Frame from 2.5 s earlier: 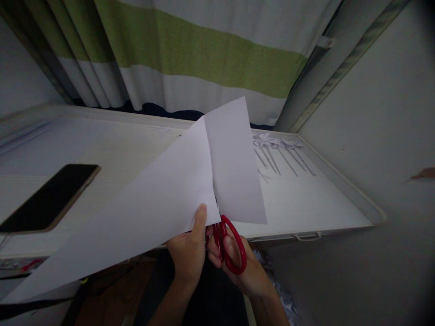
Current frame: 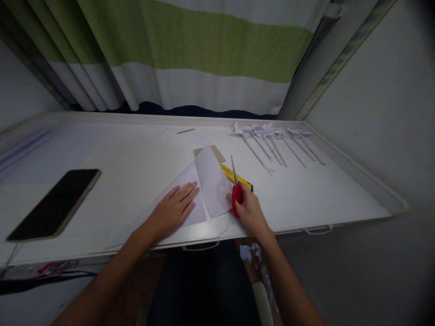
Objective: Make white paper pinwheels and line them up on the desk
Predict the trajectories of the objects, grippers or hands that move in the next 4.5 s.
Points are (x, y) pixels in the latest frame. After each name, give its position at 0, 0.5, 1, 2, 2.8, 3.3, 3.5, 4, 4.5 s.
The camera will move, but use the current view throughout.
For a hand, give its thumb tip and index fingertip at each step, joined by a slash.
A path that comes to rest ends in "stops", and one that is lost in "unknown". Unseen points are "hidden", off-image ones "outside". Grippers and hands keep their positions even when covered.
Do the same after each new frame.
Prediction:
folded white paper sheet: (200, 192) (195, 191) (191, 179) (178, 170) (179, 178) (179, 178) (178, 180) (174, 179) (171, 182)
red-handled scissors: (237, 187) (237, 186) (247, 182) (220, 173) (220, 177) (237, 189) (225, 167) (229, 175) (225, 178)
left hand: (193, 206)/(201, 190) (188, 187)/(190, 178) (186, 170)/(190, 168) (171, 164)/(177, 147) (174, 168)/(182, 162) (175, 170)/(182, 162) (173, 171)/(182, 163) (166, 170)/(176, 161) (169, 172)/(179, 161)
right hand: (232, 196)/(233, 191) (232, 195)/(233, 190) (235, 186)/(239, 184) (221, 179)/(215, 185) (224, 168)/(209, 192) (245, 186)/(231, 210) (223, 162)/(224, 191) (237, 157)/(223, 200) (223, 165)/(220, 199)

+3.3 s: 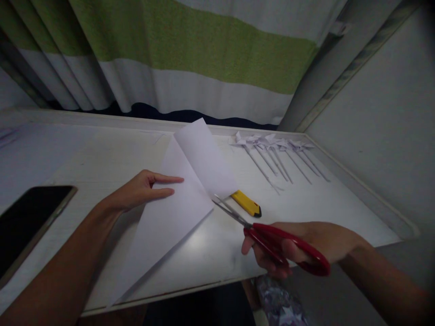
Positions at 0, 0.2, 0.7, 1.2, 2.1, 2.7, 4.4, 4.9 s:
folded white paper sheet: (178, 201) (177, 206) (173, 205) (169, 209) (175, 211) (180, 211) (176, 223) (173, 231)
red-handled scissors: (262, 235) (243, 200) (251, 215) (244, 217) (230, 212) (226, 205) (224, 212) (222, 218)
left hand: (173, 192)/(182, 180) (172, 194)/(182, 183) (162, 194)/(175, 181) (166, 196)/(179, 181) (170, 197)/(184, 181) (176, 198)/(188, 181) (175, 201)/(190, 187) (172, 205)/(187, 193)
right hand: (282, 243)/(250, 259) (244, 197)/(239, 229) (265, 195)/(242, 248) (244, 201)/(238, 247) (234, 201)/(231, 243) (234, 199)/(230, 238) (235, 204)/(216, 245) (230, 211)/(210, 246)

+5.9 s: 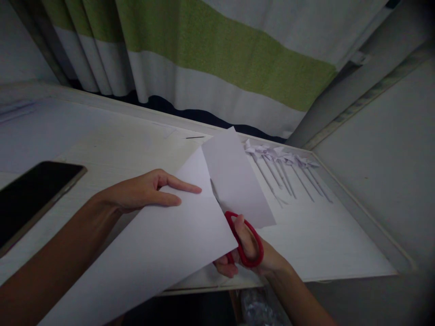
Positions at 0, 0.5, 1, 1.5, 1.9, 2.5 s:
folded white paper sheet: (181, 228) (178, 228) (180, 229) (180, 228) (188, 216) (190, 215)
left hand: (183, 202)/(199, 191) (182, 205)/(199, 192) (184, 203)/(199, 193) (184, 204)/(200, 192) (187, 189)/(199, 180) (196, 186)/(197, 178)
right hand: (242, 216)/(222, 260) (232, 219)/(212, 250) (232, 220)/(223, 266) (231, 220)/(224, 267) (226, 231)/(224, 262) (222, 228)/(216, 235)

